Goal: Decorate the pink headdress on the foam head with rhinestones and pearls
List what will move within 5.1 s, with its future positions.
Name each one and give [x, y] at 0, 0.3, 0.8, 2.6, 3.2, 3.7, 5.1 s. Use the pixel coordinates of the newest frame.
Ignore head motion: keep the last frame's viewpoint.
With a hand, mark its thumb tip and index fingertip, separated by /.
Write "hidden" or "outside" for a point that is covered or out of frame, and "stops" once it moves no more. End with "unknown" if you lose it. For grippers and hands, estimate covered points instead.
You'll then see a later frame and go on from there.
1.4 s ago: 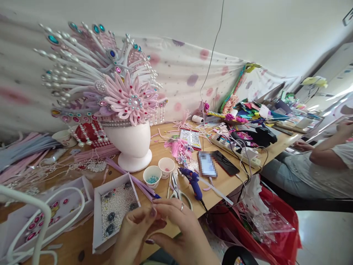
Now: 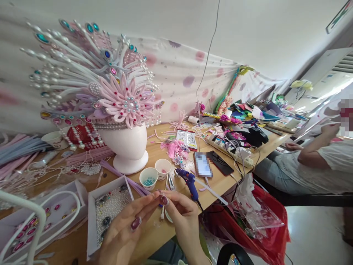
left hand: [135, 214]/[147, 197] [129, 221]/[146, 193] [127, 221]/[158, 199] [105, 180]/[111, 173] [62, 115]/[63, 114] [73, 115]/[67, 111] [65, 118]/[56, 110]
right hand: [164, 199]/[161, 197] [159, 208]/[158, 204] [176, 221]/[180, 219] [164, 166]/[170, 147] [121, 144]/[148, 122] [119, 142]/[132, 122] [121, 141]/[137, 124]

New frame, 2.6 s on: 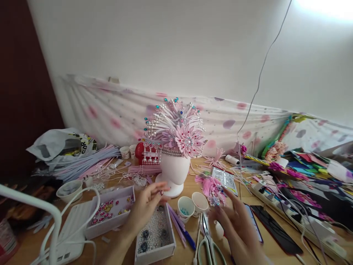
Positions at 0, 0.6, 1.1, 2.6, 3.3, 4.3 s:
left hand: [166, 192]/[166, 189] [152, 143]/[149, 141] [156, 143]/[150, 139] [152, 144]/[147, 138] [155, 143]/[148, 139] [154, 156]/[148, 154]
right hand: [211, 198]/[214, 183] [173, 168]/[192, 155] [173, 166]/[181, 153] [173, 166]/[183, 155] [173, 167]/[183, 156] unknown

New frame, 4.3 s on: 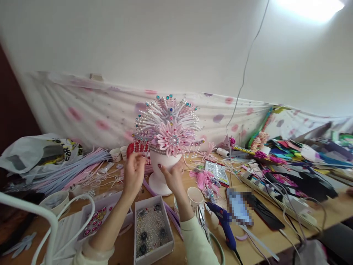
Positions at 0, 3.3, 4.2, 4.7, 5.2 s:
pink jeweled headdress: hidden [168, 130] [171, 129] [175, 128] [176, 127]

